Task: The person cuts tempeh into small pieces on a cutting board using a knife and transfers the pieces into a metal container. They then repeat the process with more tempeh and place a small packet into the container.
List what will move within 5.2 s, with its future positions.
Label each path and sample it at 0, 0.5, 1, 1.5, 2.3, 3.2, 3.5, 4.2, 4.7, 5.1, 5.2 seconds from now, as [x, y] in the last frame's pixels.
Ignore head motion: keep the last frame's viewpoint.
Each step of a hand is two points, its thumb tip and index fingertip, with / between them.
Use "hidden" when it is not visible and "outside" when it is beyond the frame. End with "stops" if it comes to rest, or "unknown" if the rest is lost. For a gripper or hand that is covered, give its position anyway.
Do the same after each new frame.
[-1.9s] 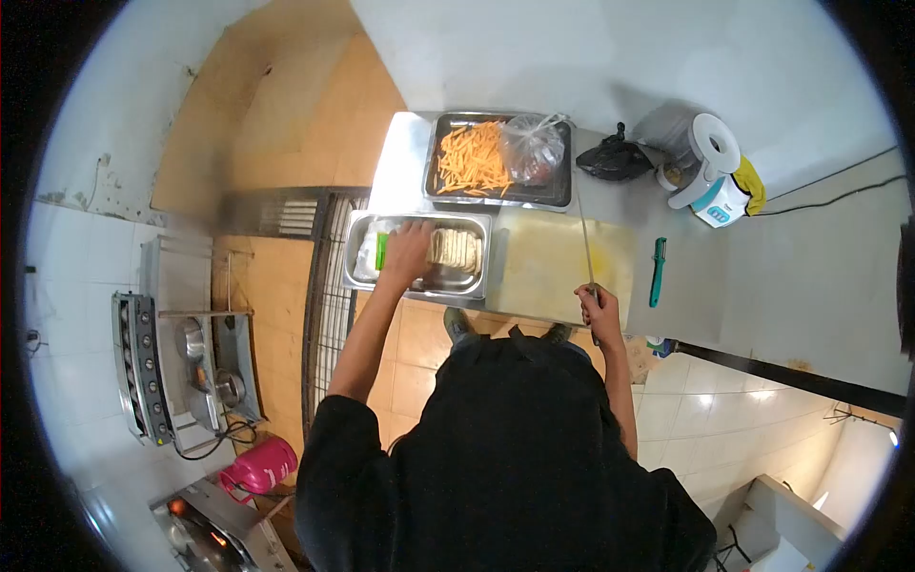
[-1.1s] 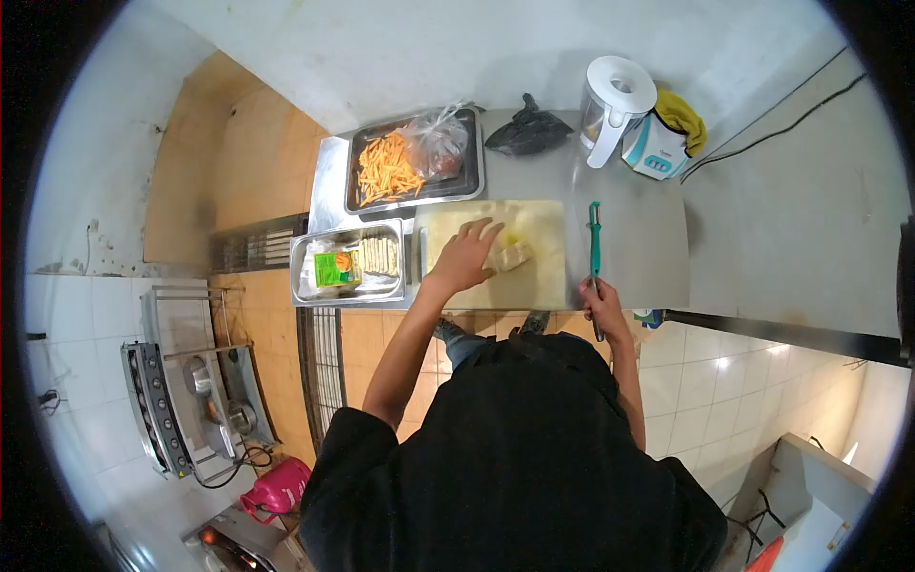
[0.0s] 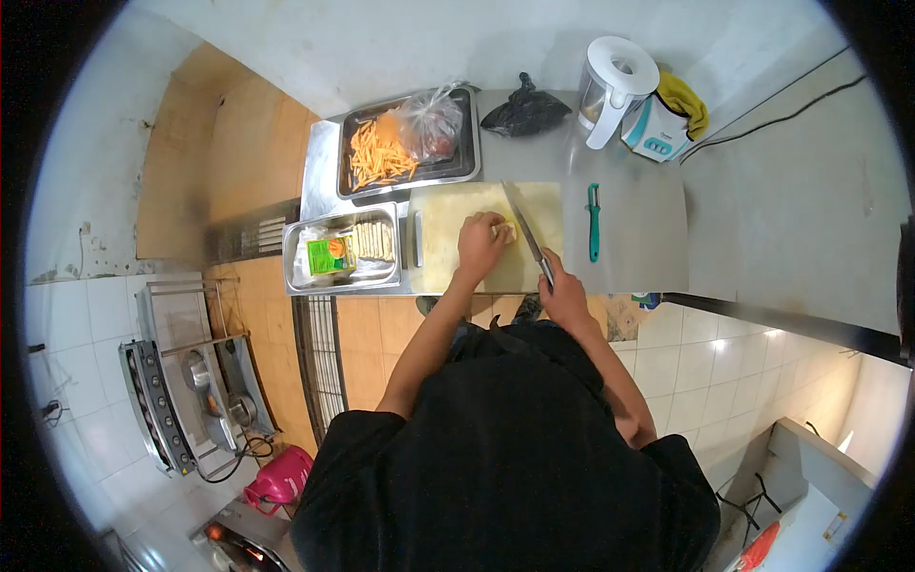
right hand: [542, 274]/[546, 250] [534, 287]/[534, 250] [532, 290]/[529, 253] [530, 290]/[530, 253] [532, 291]/[530, 254] [534, 290]/[531, 253] [531, 290]/[530, 253] [531, 289]/[530, 253] [532, 287]/[532, 251] stops

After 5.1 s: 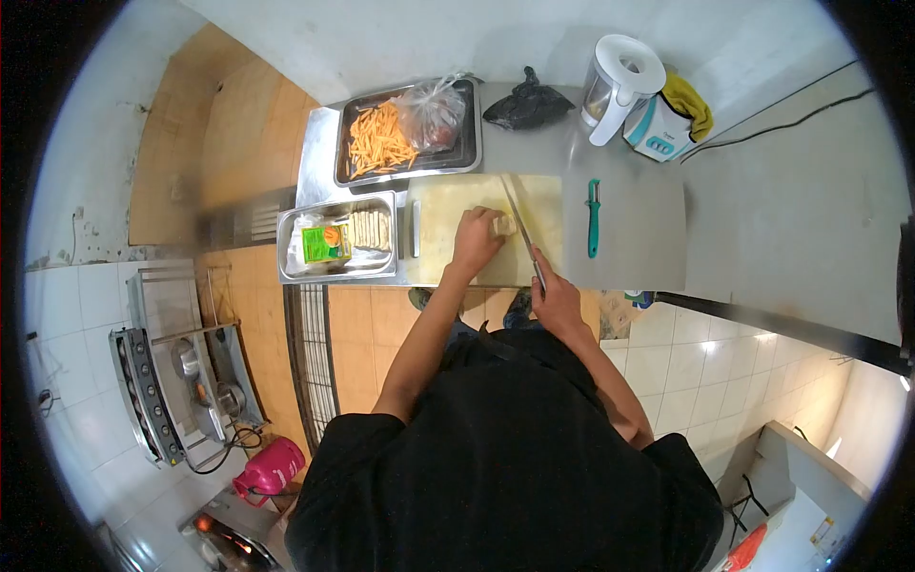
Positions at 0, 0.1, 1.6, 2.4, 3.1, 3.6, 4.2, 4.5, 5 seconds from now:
left hand: [500, 236]/[501, 211] [501, 236]/[500, 211] [491, 231]/[492, 206] [502, 233]/[485, 206] [508, 220]/[497, 199] stops

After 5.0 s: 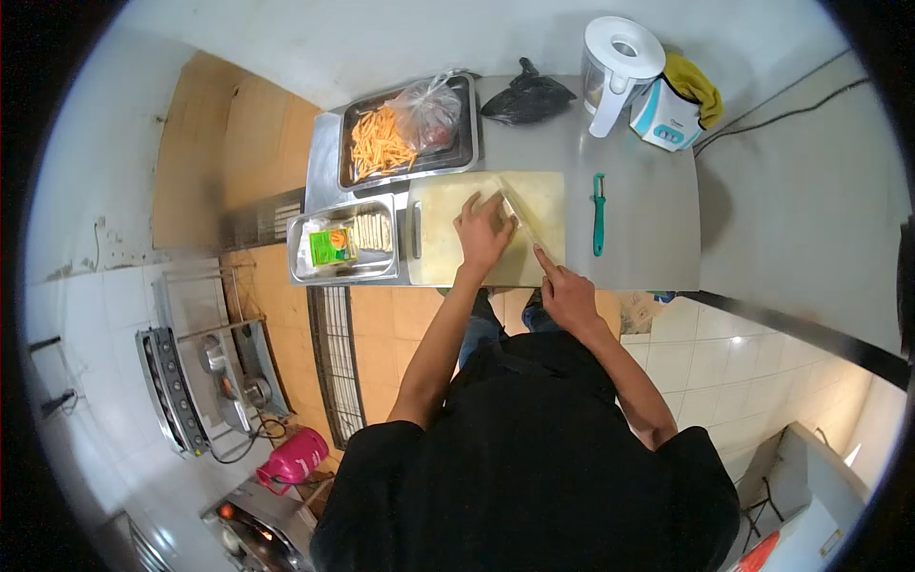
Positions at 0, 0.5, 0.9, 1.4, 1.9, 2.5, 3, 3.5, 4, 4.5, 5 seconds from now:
right hand: [547, 278]/[538, 242] [545, 279]/[537, 241] [538, 279]/[537, 240] [528, 266]/[540, 256] [525, 271]/[539, 266] [526, 273]/[537, 258] stops

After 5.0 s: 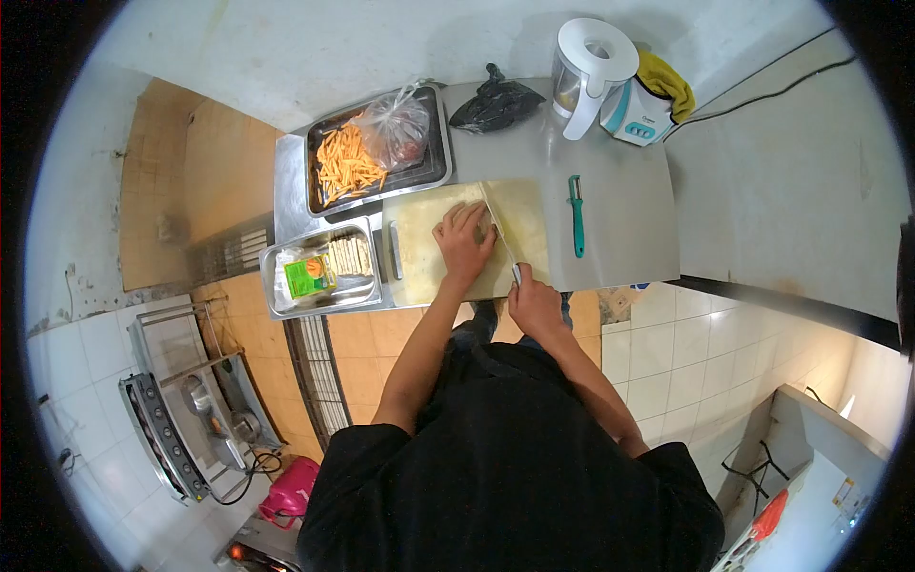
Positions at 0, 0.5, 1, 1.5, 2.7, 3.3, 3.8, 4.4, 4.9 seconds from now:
large kitchen knife: [502, 236] [502, 236] [500, 234] [504, 240] [512, 255] [501, 243] stops
right hand: [514, 284]/[521, 265] [514, 282]/[522, 266] [513, 283]/[522, 270] [512, 289]/[523, 276] [524, 301]/[532, 287] [512, 292]/[520, 279] stops

